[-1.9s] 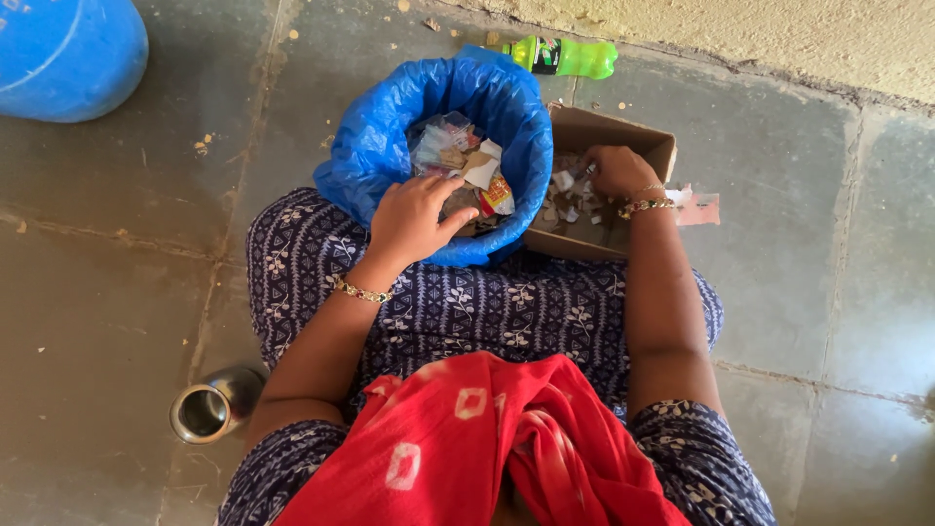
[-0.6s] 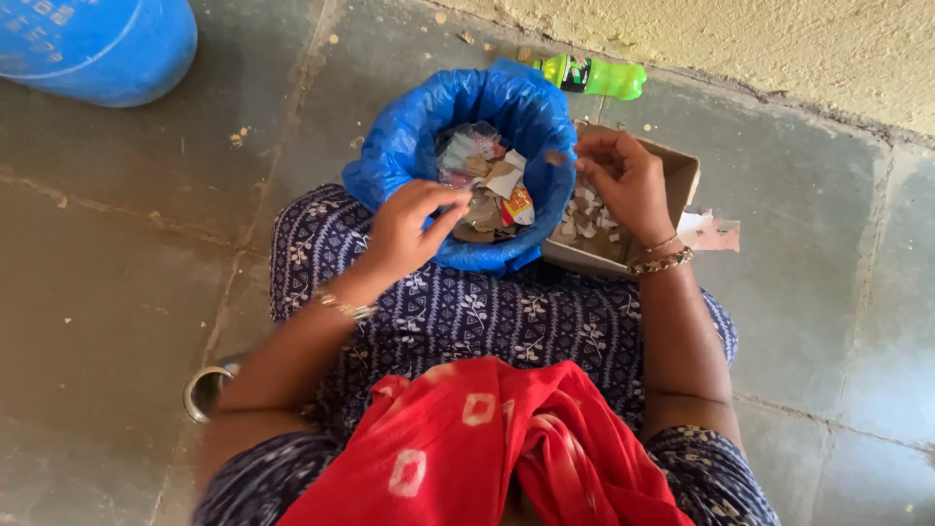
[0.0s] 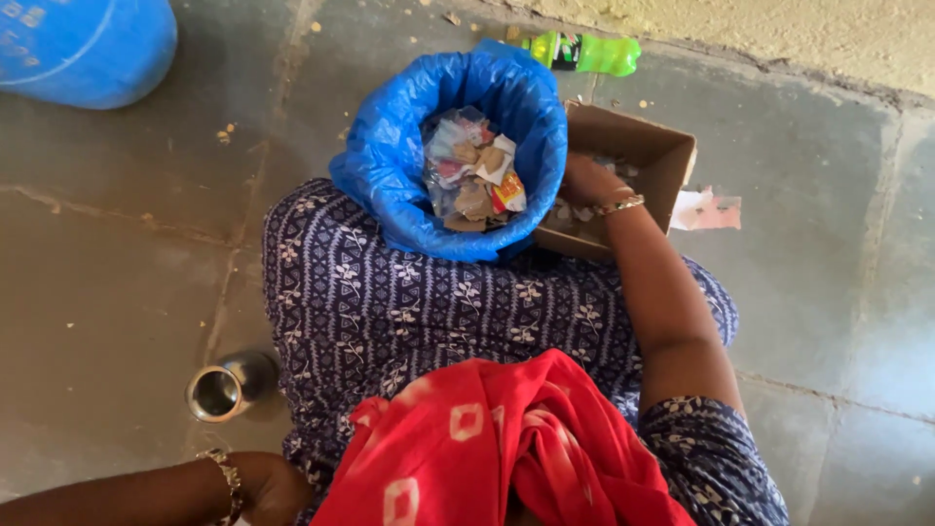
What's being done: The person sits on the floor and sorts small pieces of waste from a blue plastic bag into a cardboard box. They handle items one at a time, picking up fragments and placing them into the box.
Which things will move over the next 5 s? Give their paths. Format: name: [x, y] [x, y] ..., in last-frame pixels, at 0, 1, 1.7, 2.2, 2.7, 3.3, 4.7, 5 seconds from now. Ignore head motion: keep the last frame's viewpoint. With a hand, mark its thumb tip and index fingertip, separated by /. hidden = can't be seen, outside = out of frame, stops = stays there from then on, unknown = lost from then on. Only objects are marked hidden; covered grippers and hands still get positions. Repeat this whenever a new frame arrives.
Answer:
left hand: [318, 495]/[299, 508] [511, 241]/[500, 208] [473, 232]/[477, 224] [450, 230]/[453, 224] [505, 232]/[487, 173] [473, 169]/[475, 156] [469, 161]/[454, 136] [466, 164]/[458, 141]
right hand: [553, 194]/[547, 180] [589, 149]/[588, 142] [579, 130]/[585, 115] [587, 174]/[579, 154] [559, 204]/[542, 189] [548, 215]/[530, 199] [590, 158]/[592, 140] [597, 187]/[578, 177]

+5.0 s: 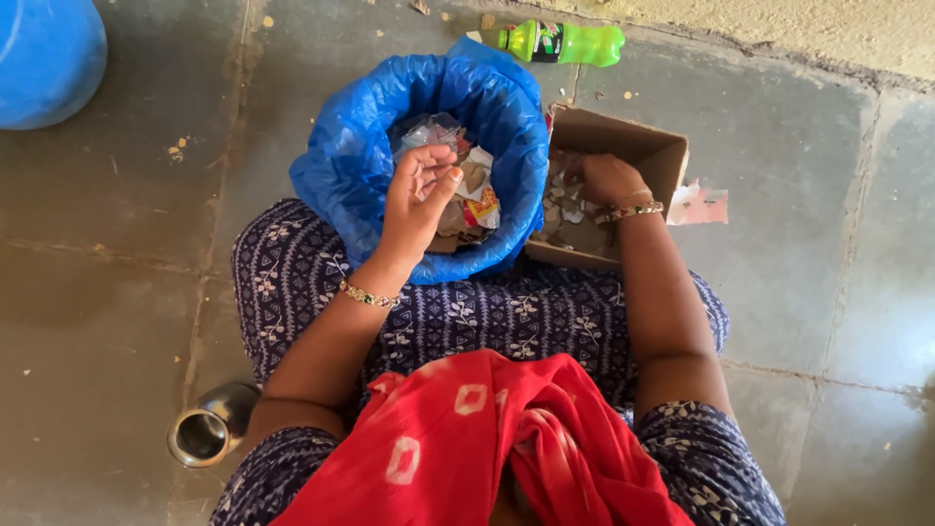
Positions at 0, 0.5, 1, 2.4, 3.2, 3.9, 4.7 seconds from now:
printed white paper piece: hidden [558, 183] [566, 160] [442, 147] [430, 141] stops
crumpled clear plastic wrapper: hidden hidden hidden hidden [571, 164] [556, 142] [470, 185]
left hand: [456, 176]/[447, 152] [454, 173]/[452, 161] [458, 175]/[459, 166] [452, 169]/[440, 140] [451, 171]/[450, 158] [464, 174]/[467, 163] [478, 190]/[476, 184]
right hand: [585, 188]/[566, 178] [575, 175]/[564, 168] [591, 160]/[599, 142] [589, 178]/[572, 168] [591, 170]/[585, 159] [589, 166]/[574, 156] [502, 182]/[501, 177]

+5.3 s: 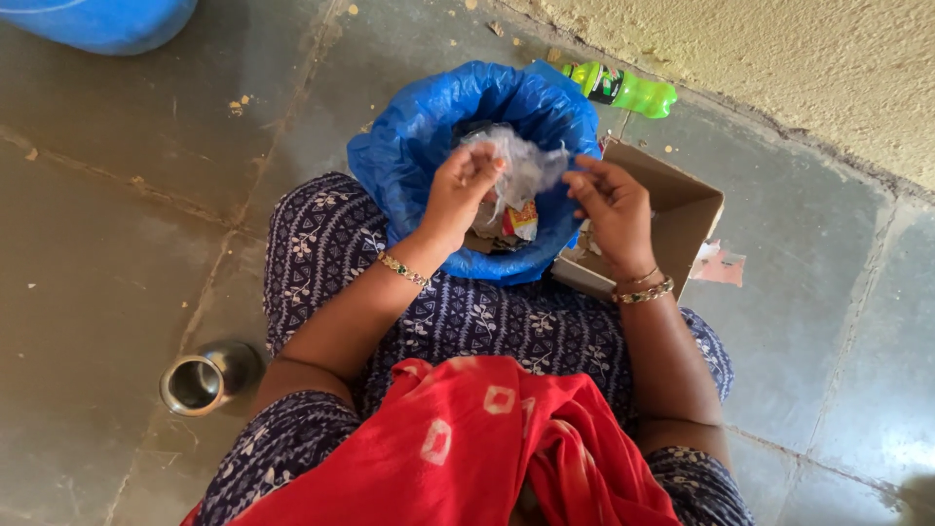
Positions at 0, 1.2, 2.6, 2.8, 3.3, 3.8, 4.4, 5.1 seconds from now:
crumpled clear plastic wrapper: [516, 165] [492, 158] stops
tiny white printed scrap: hidden hidden [555, 200] [539, 207] [511, 190] [515, 186] hidden hidden
pale pink paper scrap: hidden hidden hidden hidden hidden hidden [603, 219] [543, 204]
left hand: [504, 168]/[497, 153] [529, 239]/[517, 195] [540, 220]/[535, 197] [540, 214]/[533, 204] [514, 193]/[513, 189] [513, 190]/[508, 185] [513, 186]/[511, 179] [538, 216]/[535, 201]
right hand: [579, 178]/[577, 165] [609, 221]/[594, 207] [567, 208]/[584, 168] [559, 214]/[573, 176] [602, 236]/[592, 230] [612, 253]/[590, 231] [612, 223]/[604, 208] [561, 209]/[571, 200]

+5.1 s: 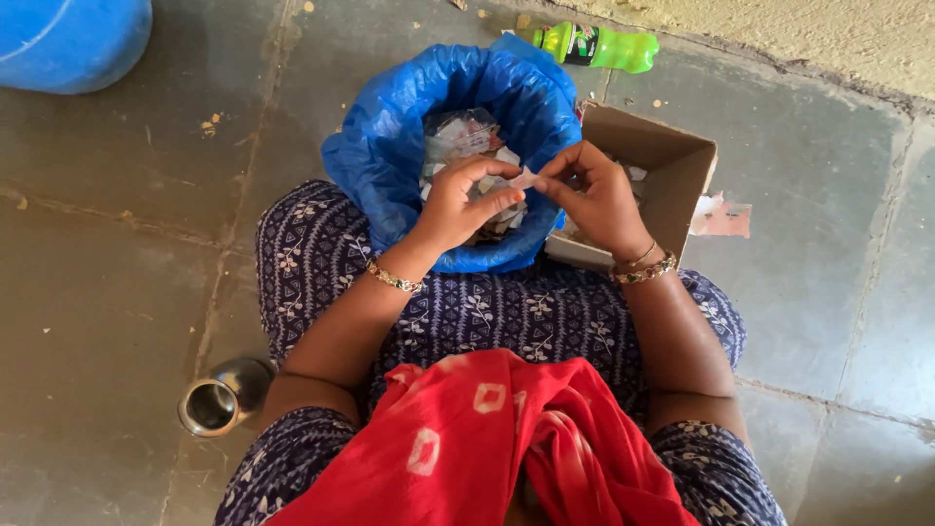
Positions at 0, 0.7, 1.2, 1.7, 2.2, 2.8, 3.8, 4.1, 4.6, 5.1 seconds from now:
brown cardboard scrap: hidden hidden hidden [586, 165] [523, 193] hidden hidden hidden hidden hidden
pink plastic scrap: hidden hidden hidden hidden hidden hidden [545, 180] [526, 188] [523, 187] [511, 166]
left hand: [518, 194]/[514, 178] [492, 165]/[476, 132] [492, 167]/[483, 143] [503, 178]/[504, 170] [522, 201]/[526, 189] [493, 170]/[485, 143] [513, 185]/[513, 170] [516, 193]/[517, 185] [511, 188]/[507, 186] [499, 173]/[497, 172]
right hand: [543, 183]/[552, 172] [605, 184]/[588, 168] [605, 183]/[585, 162] [596, 163]/[607, 153] [543, 198]/[549, 178] [618, 175]/[598, 153] [575, 196]/[557, 178] [553, 204]/[534, 186] [559, 208]/[539, 189] [598, 182]/[580, 164]

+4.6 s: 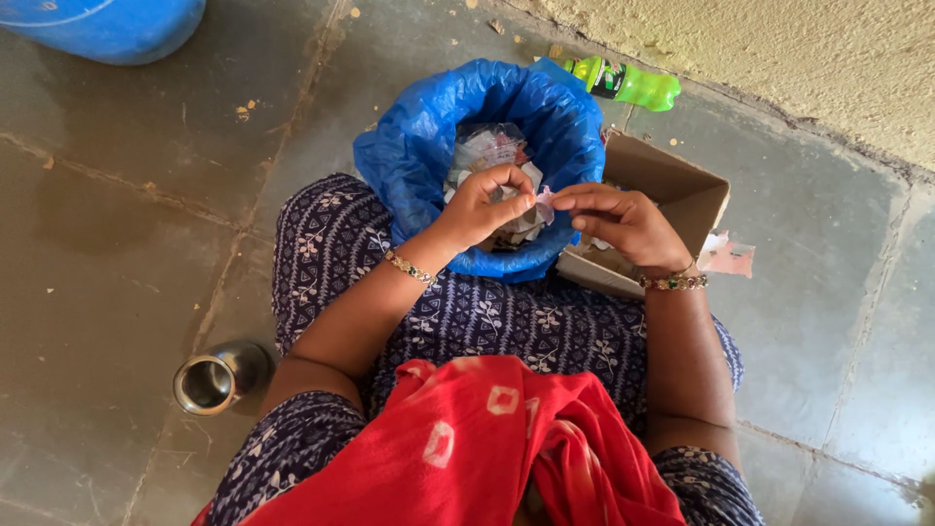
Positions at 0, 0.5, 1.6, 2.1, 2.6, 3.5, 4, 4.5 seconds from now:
pink plastic scrap: [544, 203] [532, 183] hidden hidden hidden hidden hidden hidden
silver foil strip: hidden hidden hidden [605, 184] [618, 140] [464, 142] [475, 126] [475, 126]
torn white paper scrap: hidden hidden hidden hidden hidden hidden [591, 176] [528, 177]
left hand: [532, 203]/[527, 200] [520, 188]/[517, 187] [496, 177]/[500, 170] [505, 179]/[507, 177] [522, 191]/[523, 182] [500, 177]/[470, 136] [524, 199]/[522, 173] [520, 189]/[516, 181]
right hand: [576, 226]/[558, 207] [614, 206]/[598, 187] [598, 215]/[584, 204] [622, 201]/[613, 185] [649, 189]/[621, 168] [625, 220]/[606, 208] [623, 206]/[606, 187] [598, 211]/[573, 182]

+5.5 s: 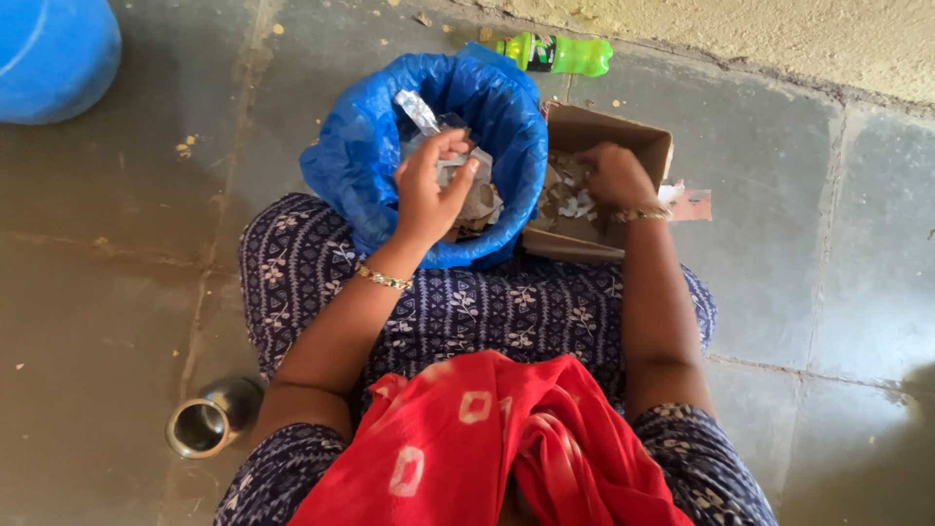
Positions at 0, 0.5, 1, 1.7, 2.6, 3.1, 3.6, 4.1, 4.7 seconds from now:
cardboard box: [596, 183] [596, 183] [595, 179] [622, 178] [605, 177] [600, 175] [595, 194] stops
left hand: [475, 161]/[464, 135] [536, 279]/[546, 264] [556, 262]/[548, 242] [521, 271]/[484, 228] [501, 271]/[488, 259] [521, 274]/[537, 270] [475, 244]/[479, 212] [492, 218]/[486, 183] [500, 213]/[508, 188]
right hand: [590, 176]/[577, 155] [539, 180]/[544, 124] [559, 221]/[564, 210] [574, 210]/[586, 176] [555, 219]/[564, 191] [571, 232]/[570, 212] [578, 206]/[573, 191] [548, 218]/[542, 200] [562, 168]/[574, 160]

